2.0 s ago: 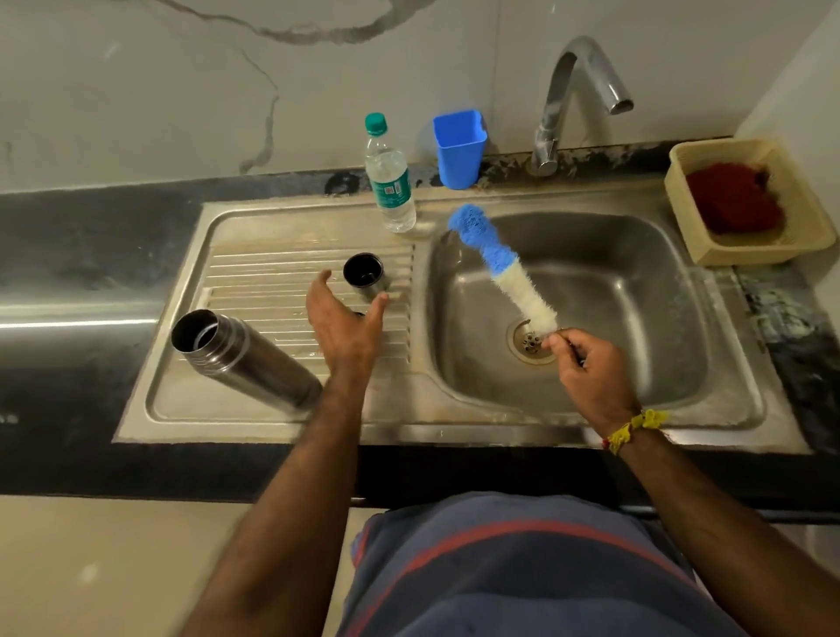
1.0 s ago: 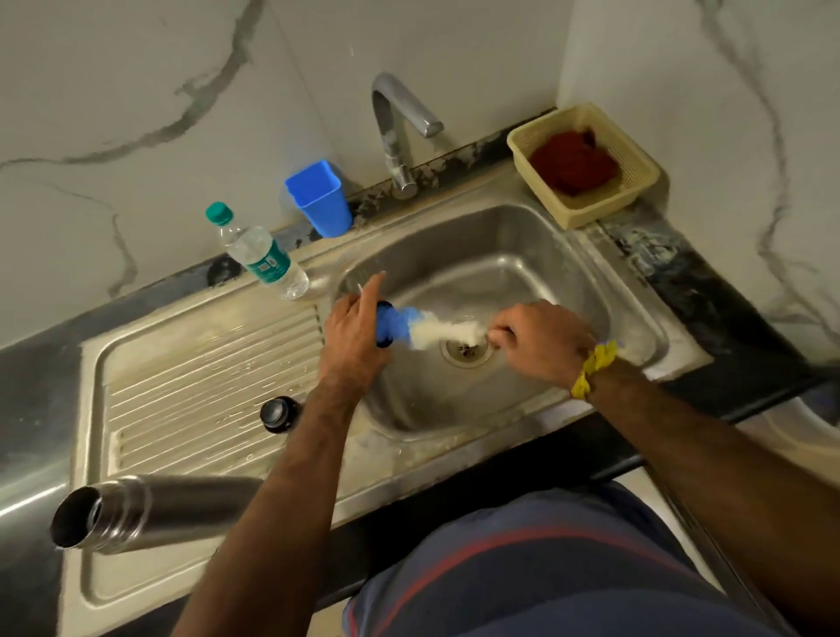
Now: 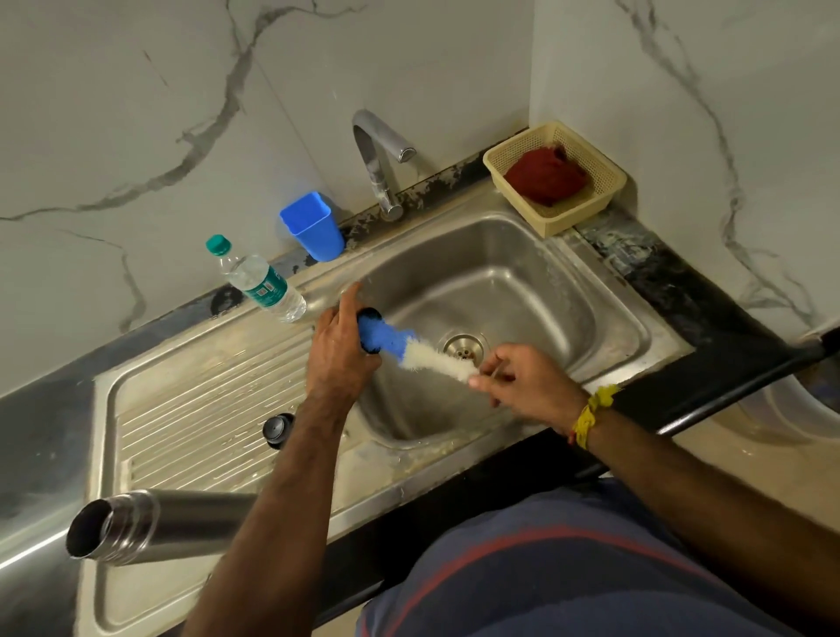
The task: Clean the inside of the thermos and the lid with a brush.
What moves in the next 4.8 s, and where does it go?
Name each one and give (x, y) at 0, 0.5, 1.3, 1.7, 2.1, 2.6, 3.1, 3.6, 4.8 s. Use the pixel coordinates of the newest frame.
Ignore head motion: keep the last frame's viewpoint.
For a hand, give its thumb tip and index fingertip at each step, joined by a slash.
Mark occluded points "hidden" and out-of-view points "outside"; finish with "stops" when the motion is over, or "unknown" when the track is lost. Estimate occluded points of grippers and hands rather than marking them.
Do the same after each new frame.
blue and white bottle brush: (440, 363) (432, 354) (431, 333) (438, 324) (429, 323) (428, 315) (435, 327) (433, 330) (430, 318)
steel cup-shaped thermos lid: (365, 327) (350, 324) (359, 319) (355, 308) (343, 293) (326, 268) (339, 287) (348, 320) (355, 307)
left hand: (381, 355)/(358, 287) (378, 345)/(341, 290) (358, 313)/(362, 305) (346, 308)/(348, 304) (345, 301)/(351, 295) (328, 284)/(333, 278) (325, 298)/(331, 296) (332, 316)/(341, 309) (334, 315)/(339, 309)
right hand: (473, 376)/(484, 380) (468, 372)/(480, 378) (474, 356)/(475, 365) (474, 349)/(478, 361) (465, 346)/(476, 364) (459, 344)/(463, 357) (458, 355)/(451, 368) (462, 353)/(461, 359) (457, 345)/(451, 363)

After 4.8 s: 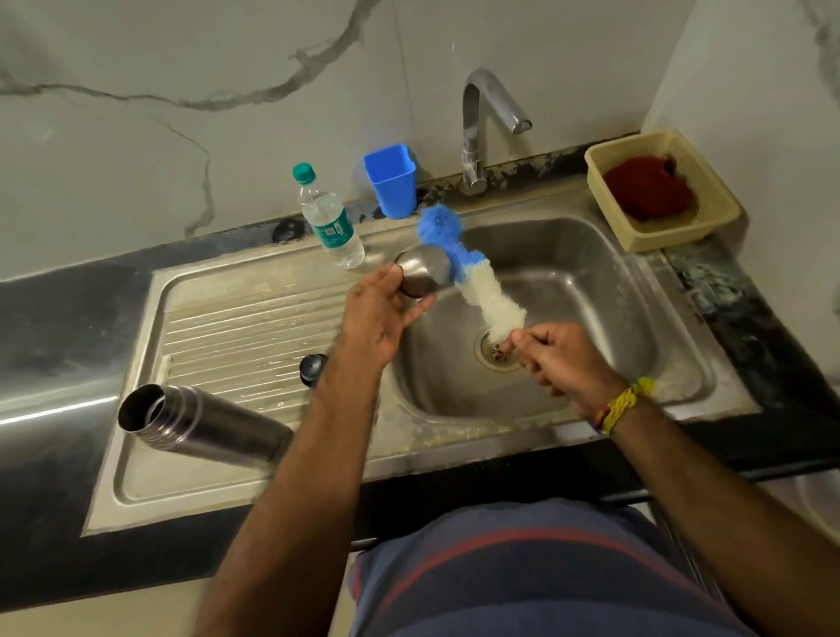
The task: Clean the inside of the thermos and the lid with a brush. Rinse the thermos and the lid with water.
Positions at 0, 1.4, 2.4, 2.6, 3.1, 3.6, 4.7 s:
blue and white bottle brush: (495, 302) (495, 311) (509, 316) (502, 318) (494, 320) (489, 323) (513, 317)
steel cup-shaped thermos lid: (423, 271) (402, 259) (346, 300) (318, 308) (315, 317) (317, 322) (312, 315)
left hand: (400, 273)/(406, 269) (402, 247)/(399, 256) (376, 302)/(315, 282) (352, 305)/(305, 296) (344, 322)/(303, 304) (341, 332)/(304, 308) (395, 294)/(359, 273)
right hand: (514, 336)/(504, 353) (517, 347)/(518, 361) (529, 350)/(519, 359) (521, 352)/(511, 361) (515, 352)/(506, 362) (509, 354)/(500, 364) (533, 352)/(518, 357)

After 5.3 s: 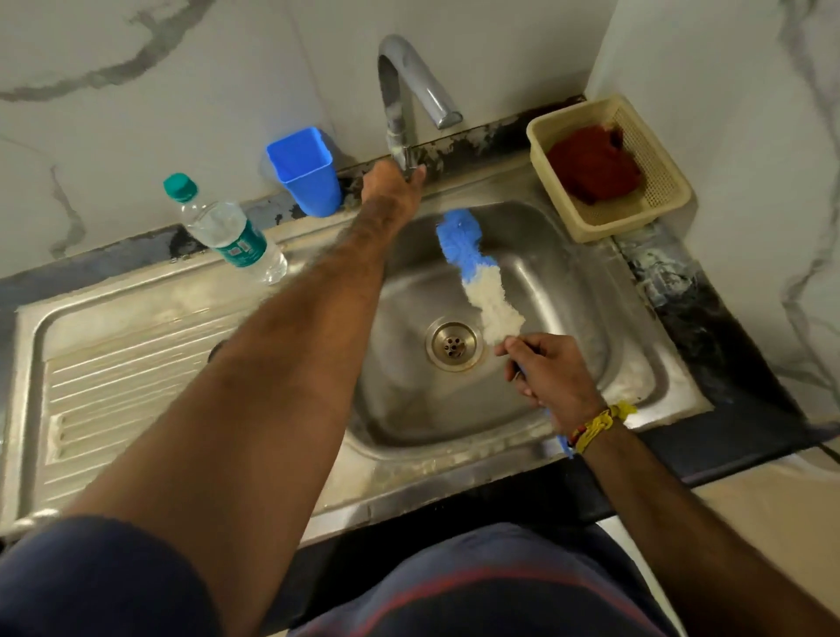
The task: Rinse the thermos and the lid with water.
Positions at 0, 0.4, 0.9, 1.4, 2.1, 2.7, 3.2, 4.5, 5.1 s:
blue and white bottle brush: (493, 305) (478, 300) (483, 304) (505, 319) (503, 317) (506, 304) (488, 297) (272, 101) (280, 96)
left hand: (423, 163)/(401, 174) (401, 151)/(392, 171) (390, 159)/(397, 166) (399, 185)/(397, 157) (403, 156)/(396, 153) (396, 160)/(391, 155) (392, 154)/(391, 154) (327, 366)/(298, 324) (339, 357)/(295, 326)
right hand: (510, 340)/(497, 355) (490, 327)/(475, 341) (505, 332)/(502, 354) (514, 354)/(517, 365) (507, 335)/(512, 341) (492, 343)/(488, 324) (518, 296)/(503, 291) (242, 30)/(270, 64) (247, 39)/(264, 39)

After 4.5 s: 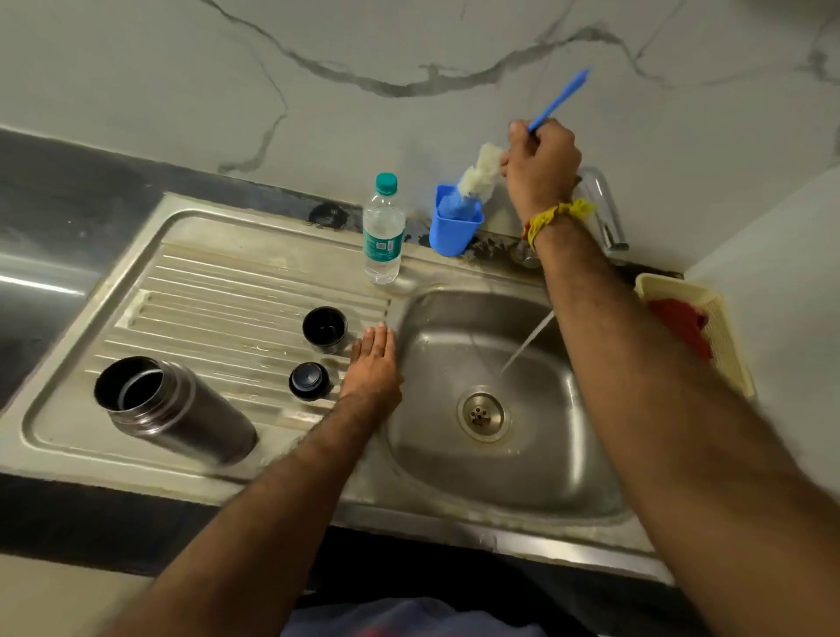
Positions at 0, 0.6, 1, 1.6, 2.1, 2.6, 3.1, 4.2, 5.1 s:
stainless steel thermos: (184, 414) (184, 414) (184, 414) (184, 414) (184, 414) (305, 378) (538, 356) (556, 315) (559, 319)
left hand: (389, 374)/(384, 326) (402, 371)/(384, 326) (412, 372)/(385, 327) (369, 425)/(358, 393) (234, 457)/(135, 419) (352, 402)/(301, 365) (547, 389)/(526, 340) (543, 311)/(552, 321) (543, 350)/(543, 307)
right hand: (515, 118)/(509, 144) (486, 116)/(493, 121) (497, 114)/(525, 105) (399, 276)/(420, 268) (266, 388)/(284, 368) (435, 375)/(450, 372) (562, 352)/(605, 319) (533, 311)/(566, 291) (536, 313)/(582, 282)

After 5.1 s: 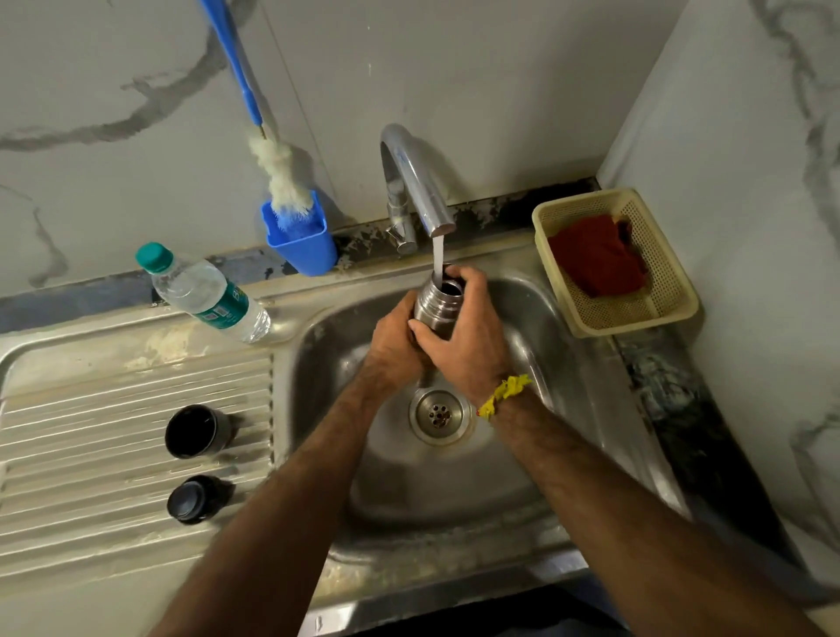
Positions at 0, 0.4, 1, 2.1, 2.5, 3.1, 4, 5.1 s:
stainless steel thermos: (436, 322) (444, 350) (426, 333) (451, 331) (441, 324) (439, 317) (434, 331) (437, 327)
left hand: (446, 350)/(432, 298) (440, 381)/(414, 331) (385, 313)/(380, 308) (415, 280)/(403, 283) (434, 288)/(420, 283) (458, 286)/(426, 277) (421, 274)/(428, 271) (388, 320)/(391, 346)
right hand: (407, 326)/(445, 268) (444, 308)/(484, 281) (468, 303)/(480, 302) (429, 355)/(440, 297) (429, 355)/(436, 300) (417, 340)/(431, 304) (412, 362)/(433, 304) (442, 314)/(454, 303)

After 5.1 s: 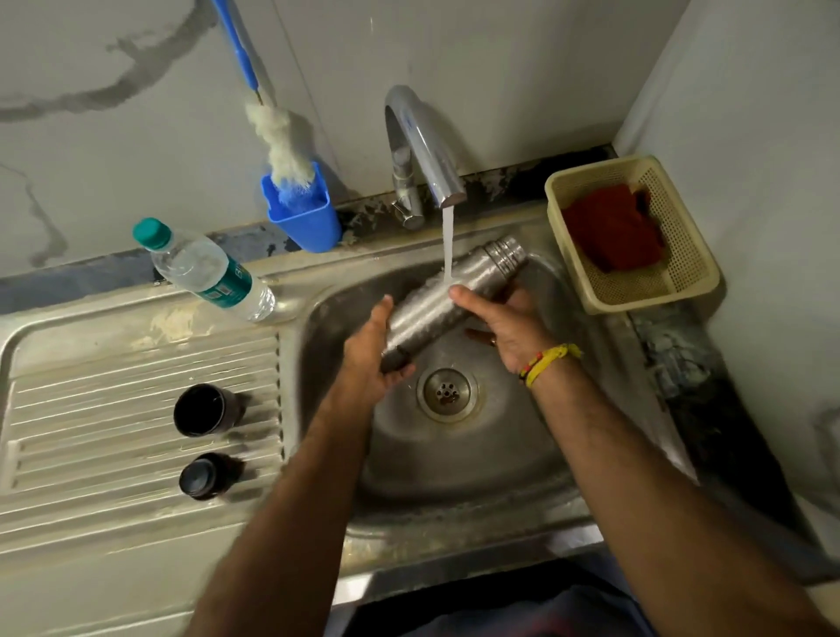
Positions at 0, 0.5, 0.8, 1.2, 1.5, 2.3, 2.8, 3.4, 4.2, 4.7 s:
stainless steel thermos: (446, 303) (441, 309) (440, 318) (445, 329) (447, 324) (457, 392) (431, 392) (31, 577) (58, 610) outside
black thermos stopper: (210, 475) (210, 475) (210, 475) (210, 475) (210, 475) (210, 475) (210, 475) (210, 475) (225, 489) (338, 457)
left hand: (395, 297)/(398, 323) (406, 347)/(417, 351) (410, 353)/(418, 344) (399, 264)/(404, 247) (396, 257)/(393, 238) (483, 398)/(441, 345) (447, 469)/(384, 421) (149, 566)/(63, 571) (165, 598)/(22, 629) (273, 542)/(109, 594)
right hand: (451, 290)/(464, 279) (410, 317)/(454, 268) (408, 328)/(450, 274) (415, 337)/(451, 283) (417, 337)/(453, 287) (453, 364)/(448, 386) (390, 393)/(465, 333) (222, 522)/(210, 467) (220, 524)/(211, 473) (311, 495)/(334, 450)

